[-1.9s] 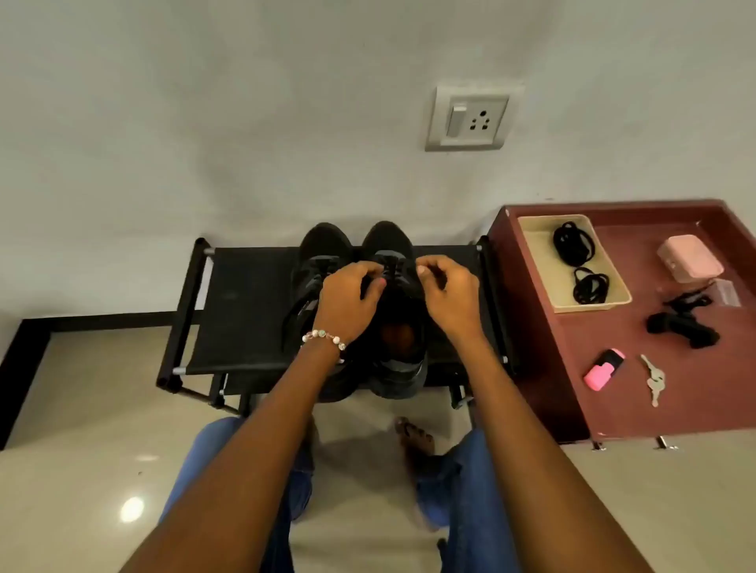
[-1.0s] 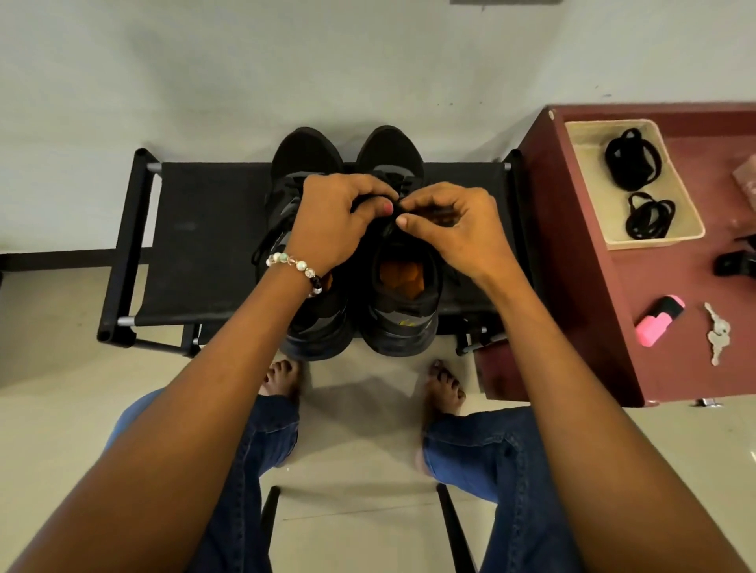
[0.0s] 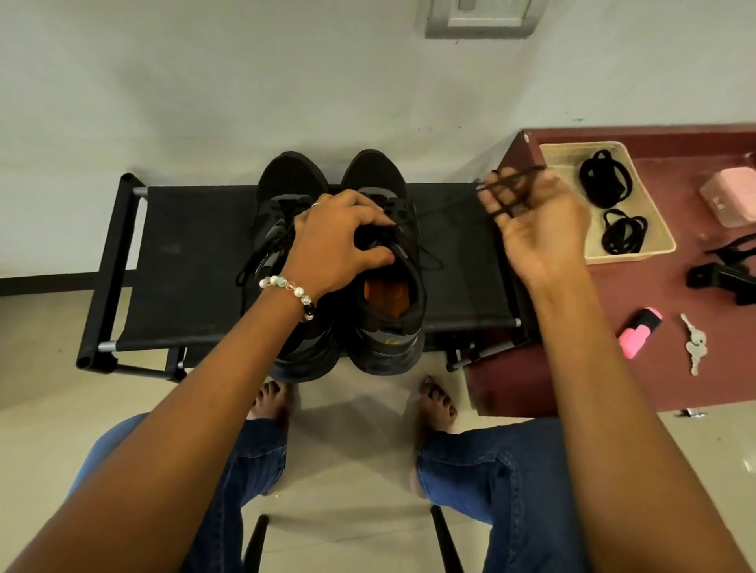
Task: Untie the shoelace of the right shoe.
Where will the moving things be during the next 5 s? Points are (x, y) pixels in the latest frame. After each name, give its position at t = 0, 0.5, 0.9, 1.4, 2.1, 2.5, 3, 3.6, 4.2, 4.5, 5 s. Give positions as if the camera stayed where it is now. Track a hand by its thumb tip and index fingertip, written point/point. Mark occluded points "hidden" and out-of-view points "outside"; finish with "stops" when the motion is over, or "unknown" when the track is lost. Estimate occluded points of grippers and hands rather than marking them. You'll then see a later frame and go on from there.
black shoelace: (416, 216) (399, 224) (393, 219) (386, 225) (390, 227) (391, 225) (381, 218) (383, 212) (398, 225) stops
left hand: (395, 253)/(393, 221) (390, 238)/(390, 221) (373, 199)/(390, 209) (331, 172)/(340, 170) (390, 233)/(386, 224) (374, 220)/(379, 226) (347, 172)/(353, 175) (313, 165)/(295, 120) (390, 241)/(390, 213) (387, 233)/(386, 213) (392, 225)/(383, 227)
right hand: (533, 176)/(516, 175) (407, 222)/(405, 214) (405, 246)/(410, 250) (433, 238)/(434, 239) (398, 233)/(394, 237) (414, 230)/(412, 215) (408, 224)/(408, 218) (493, 184)/(495, 158) (393, 258)/(422, 253) (413, 254)/(430, 271) (405, 250)/(419, 261)

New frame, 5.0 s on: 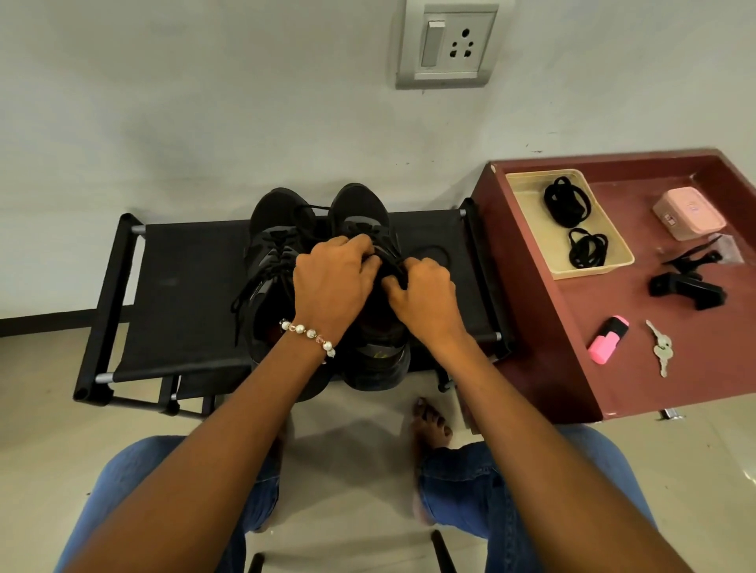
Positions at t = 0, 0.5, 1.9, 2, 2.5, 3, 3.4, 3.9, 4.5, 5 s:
black shoelace: (380, 246) (381, 246) (395, 244) (396, 244) (373, 231) (395, 245) (387, 245) (382, 239) (389, 240) (382, 243)
black sneaker: (372, 287) (371, 287) (387, 283) stops
left hand: (374, 250)/(366, 252) (378, 264)/(374, 250) (395, 270)/(389, 255) (384, 271)/(381, 261) (340, 182)/(350, 191) (388, 263)/(382, 254) (369, 244)/(375, 252) (385, 265)/(360, 267) (367, 273)/(357, 282) (368, 272)/(358, 282)
right hand: (388, 272)/(401, 282) (389, 276)/(401, 284) (402, 279)/(419, 282) (401, 280)/(417, 286) (405, 282)/(424, 289) (402, 281)/(420, 282) (405, 281)/(423, 282) (393, 263)/(390, 233) (408, 239)/(405, 247) (390, 244)/(387, 244)

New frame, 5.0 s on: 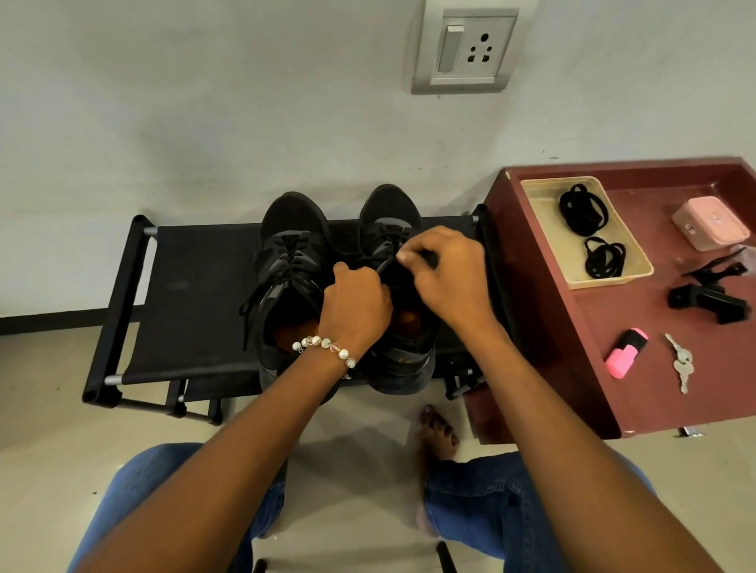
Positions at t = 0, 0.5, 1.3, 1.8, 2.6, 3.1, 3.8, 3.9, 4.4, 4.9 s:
black shoelace: (395, 250) (390, 254) (393, 251) (407, 247) (407, 249) (399, 248) (408, 242) (409, 243) (394, 244) (409, 242)
left hand: (379, 279)/(369, 288) (382, 279)/(369, 279) (382, 278)/(369, 282) (382, 279)/(371, 285) (382, 280)/(369, 286) (396, 259)/(379, 250) (398, 259)/(406, 238) (404, 259)/(399, 244) (371, 232)/(376, 236) (406, 253)/(402, 248)
right hand: (403, 251)/(400, 251) (396, 267)/(397, 253) (396, 267)/(395, 260) (429, 214)/(423, 217) (437, 232)/(433, 234) (401, 286)/(425, 284) (427, 276)/(439, 288) (423, 276)/(436, 289) (419, 275)/(431, 291) (418, 274)/(427, 287)

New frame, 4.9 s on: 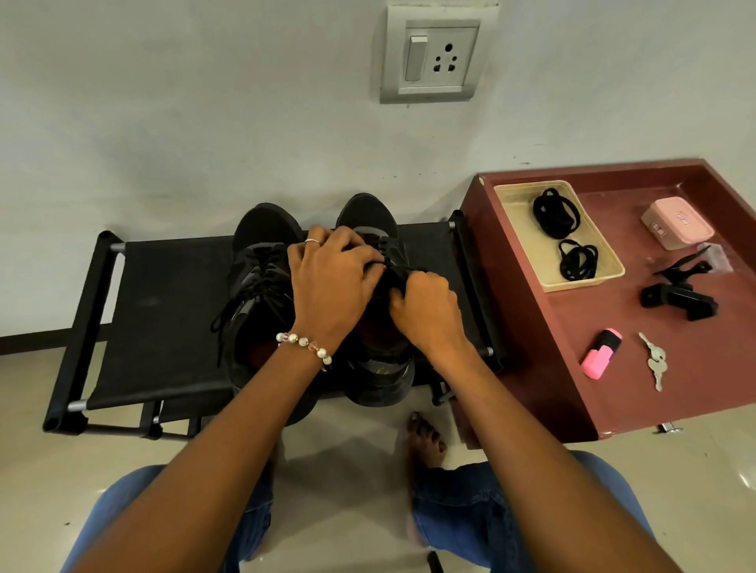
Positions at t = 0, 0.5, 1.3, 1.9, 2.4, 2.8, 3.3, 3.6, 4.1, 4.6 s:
black shoelace: (383, 252) (370, 248) (352, 247) (379, 256) (358, 244) (381, 253) (369, 257) (362, 258) (363, 252) (367, 250)
left hand: (380, 263)/(376, 257) (362, 232)/(361, 230) (307, 203)/(312, 204) (376, 261)/(374, 260) (348, 216)/(345, 210) (383, 262)/(376, 260) (353, 243)/(355, 251) (333, 240)/(337, 247) (332, 240)/(327, 246) (360, 293)/(346, 302)
right hand: (394, 283)/(404, 295) (396, 283)/(408, 299) (394, 291)/(405, 307) (394, 291)/(404, 303) (395, 293)/(406, 306) (392, 291)/(407, 301) (393, 291)/(405, 305) (397, 292)/(407, 306) (375, 281)/(392, 246) (382, 274)/(379, 265)

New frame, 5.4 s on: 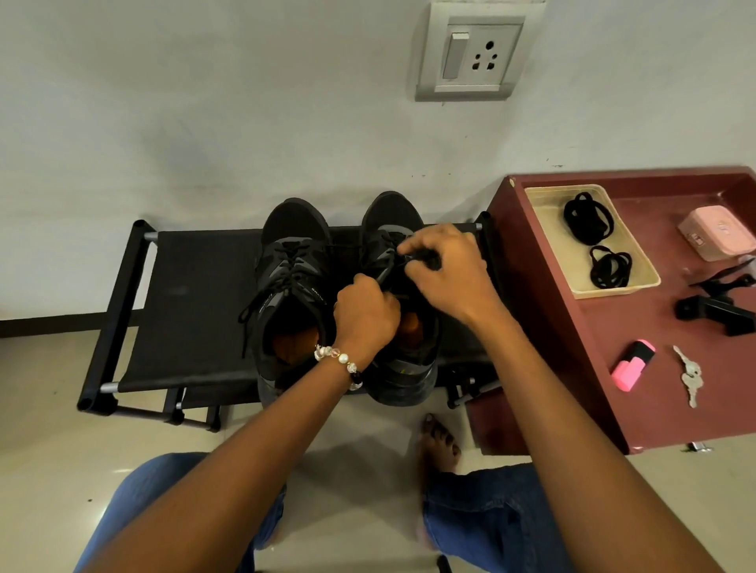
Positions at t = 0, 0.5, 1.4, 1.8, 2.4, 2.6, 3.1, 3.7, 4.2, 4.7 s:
black shoelace: (397, 252) (421, 245) (430, 248) (396, 252) (397, 252) (394, 253) (408, 252) stops
left hand: (382, 289)/(372, 291) (376, 289)/(378, 291) (376, 292)/(375, 291) (377, 291)/(375, 290) (379, 292)/(377, 285) (381, 292)/(378, 288) (381, 292)/(377, 289) (400, 249)/(405, 243) (414, 255)/(402, 253) (412, 256)/(404, 253)
right hand: (408, 262)/(397, 248) (464, 215)/(460, 213) (466, 208)/(461, 214) (398, 270)/(398, 269) (401, 259)/(405, 244) (397, 268)/(395, 263) (455, 246)/(446, 253) (402, 289)/(427, 279) (430, 282)/(442, 296) (421, 286)/(424, 298)

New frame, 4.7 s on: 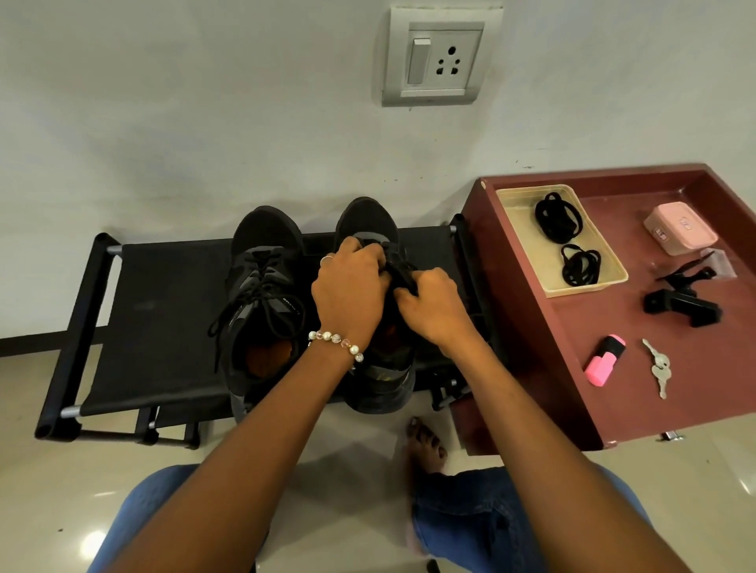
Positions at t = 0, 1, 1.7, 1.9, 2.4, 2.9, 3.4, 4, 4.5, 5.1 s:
black shoelace: (385, 254) (382, 253) (383, 259) (381, 256) (344, 245) (382, 255) (348, 245) (381, 256) (358, 256) (367, 255)
left hand: (385, 261)/(377, 258) (382, 257)/(376, 259) (385, 268)/(382, 254) (380, 258)/(377, 256) (298, 182)/(302, 184) (380, 255)/(378, 257) (320, 191)/(327, 196) (381, 261)/(381, 273) (333, 255)/(334, 256) (364, 282)/(347, 276)
right hand: (395, 291)/(399, 303) (400, 293)/(406, 295) (398, 294)/(404, 305) (395, 293)/(403, 303) (399, 295)/(405, 306) (397, 294)/(405, 303) (399, 295)/(405, 306) (397, 295)/(404, 303) (403, 298)/(408, 308) (383, 270)/(373, 245)

